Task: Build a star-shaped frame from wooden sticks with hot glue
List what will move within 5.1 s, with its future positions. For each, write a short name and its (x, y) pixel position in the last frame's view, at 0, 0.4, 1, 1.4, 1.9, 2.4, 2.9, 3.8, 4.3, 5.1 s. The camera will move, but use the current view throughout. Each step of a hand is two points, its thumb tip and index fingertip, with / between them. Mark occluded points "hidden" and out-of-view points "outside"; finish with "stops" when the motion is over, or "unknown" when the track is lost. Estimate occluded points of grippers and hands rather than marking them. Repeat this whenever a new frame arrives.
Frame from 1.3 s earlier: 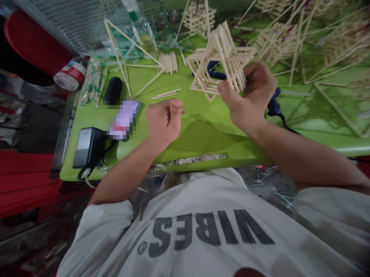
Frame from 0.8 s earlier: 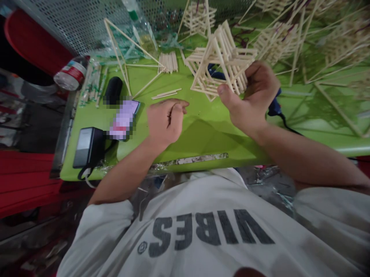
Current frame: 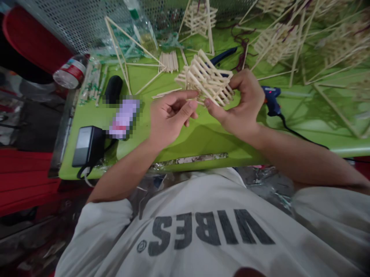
star-shaped wooden stick frame: (205, 79) (201, 85) (226, 53) (218, 63) (202, 83) (200, 87) (220, 60) (224, 56) (224, 56) (221, 61)
left hand: (199, 101)/(198, 95) (196, 96)/(195, 102) (178, 101)/(171, 121) (196, 102)/(195, 106) (195, 101)/(194, 95) (195, 100)/(193, 102) (184, 105)/(182, 113) (191, 114)/(198, 113) (199, 111)/(204, 118) (194, 111)/(202, 106)
right hand: (205, 99)/(227, 95) (194, 111)/(221, 101) (228, 70)/(240, 78) (219, 82)/(237, 83) (203, 104)/(222, 97) (197, 110)/(219, 103) (220, 79)/(236, 85) (225, 75)/(242, 81) (224, 75)/(242, 81) (223, 82)/(242, 84)

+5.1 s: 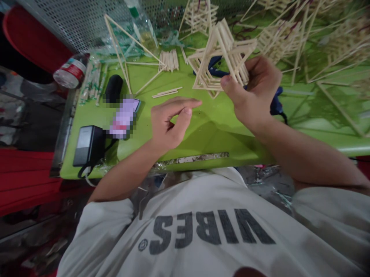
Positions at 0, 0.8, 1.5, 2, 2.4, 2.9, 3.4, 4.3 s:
star-shaped wooden stick frame: (221, 58) (212, 70) (198, 85) (201, 81) (200, 83) (197, 87) (198, 85) (211, 71)
left hand: (194, 110)/(203, 105) (194, 107)/(191, 106) (200, 100)/(200, 103) (197, 96)/(192, 109) (200, 96)/(196, 103) (201, 98)/(197, 109) (201, 100)/(195, 114) unknown
right hand: (224, 81)/(243, 83) (214, 91)/(231, 85) (198, 104)/(220, 102) (201, 99)/(222, 96) (201, 101)/(220, 98) (191, 113)/(218, 105) (193, 109)/(219, 102) (213, 84)/(230, 87)

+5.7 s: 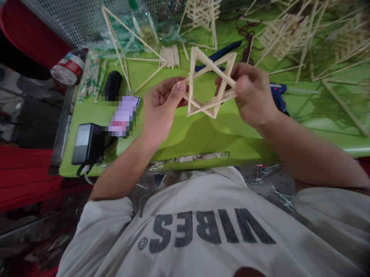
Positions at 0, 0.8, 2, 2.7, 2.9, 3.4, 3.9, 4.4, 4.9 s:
star-shaped wooden stick frame: (209, 82) (225, 102) (217, 92) (195, 64) (203, 73) (203, 77) (215, 69) stops
left hand: (181, 80)/(187, 83) (199, 92)/(203, 95) (174, 81)/(187, 90) (152, 71)/(170, 78) (157, 77)/(172, 78) (167, 88)/(176, 75) (169, 77)/(177, 88) (201, 102)/(190, 105) (174, 88)/(171, 94)

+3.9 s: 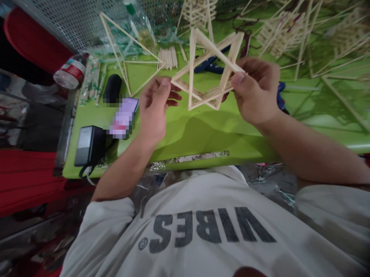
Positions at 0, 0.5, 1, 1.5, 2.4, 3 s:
star-shaped wooden stick frame: (210, 69) (213, 70) (211, 72) (205, 82) (204, 87) (202, 91)
left hand: (165, 79)/(175, 89) (198, 102)/(188, 106) (170, 89)/(169, 95) (184, 94)/(178, 87) (182, 94)/(177, 95) (185, 97)/(180, 99)
right hand: (230, 78)/(227, 79) (232, 79)/(229, 78) (228, 80)/(229, 79) (220, 90)/(225, 87) (218, 92)/(223, 91) (219, 83)/(219, 93)

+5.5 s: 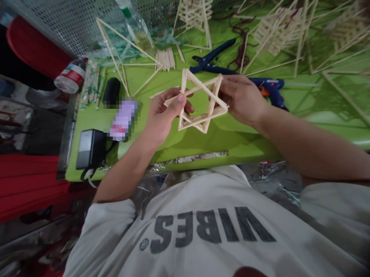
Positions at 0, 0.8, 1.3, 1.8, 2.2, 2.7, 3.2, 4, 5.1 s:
star-shaped wooden stick frame: (198, 101) (199, 102) (199, 104) (197, 103) (159, 71) (158, 72) (143, 63) (117, 50) (128, 50)
left hand: (184, 92)/(191, 98) (190, 97)/(191, 100) (190, 98)/(190, 102) (190, 93)/(190, 103) (127, 61)/(156, 80) (123, 57)/(154, 78) (118, 52)/(140, 72) (80, 40)/(113, 54) (88, 46)/(126, 57)
right hand: (211, 66)/(213, 97) (223, 64)/(212, 100) (223, 61)/(214, 97) (208, 80)/(212, 95) (202, 113)/(193, 109) (232, 164)/(235, 141) (196, 153)/(189, 137) (278, 149)/(301, 144) (256, 143)/(288, 146)

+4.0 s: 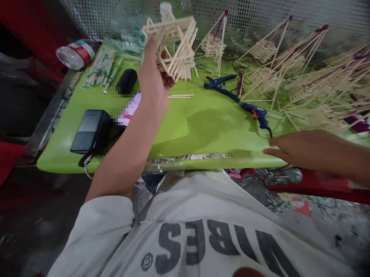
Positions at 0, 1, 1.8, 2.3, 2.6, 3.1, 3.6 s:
star-shaped wooden stick frame: (171, 46) (176, 50) (179, 67) (179, 78) (178, 83) stops
small bunch of short wooden sticks: (180, 96) (180, 96) (196, 115) (217, 116) (219, 111) (219, 116) (220, 116)
single short wooden stick: hidden hidden hidden hidden hidden (203, 123) (195, 126)
left hand: (142, 25)/(163, 48) (145, 33)/(167, 55) (170, 64)/(174, 73) unknown
right hand: (266, 157)/(279, 155) (250, 150)/(270, 156) (207, 118)/(202, 118) (212, 122)/(217, 127) (212, 118)/(215, 124) (209, 120)/(216, 126) (211, 122)/(220, 128)

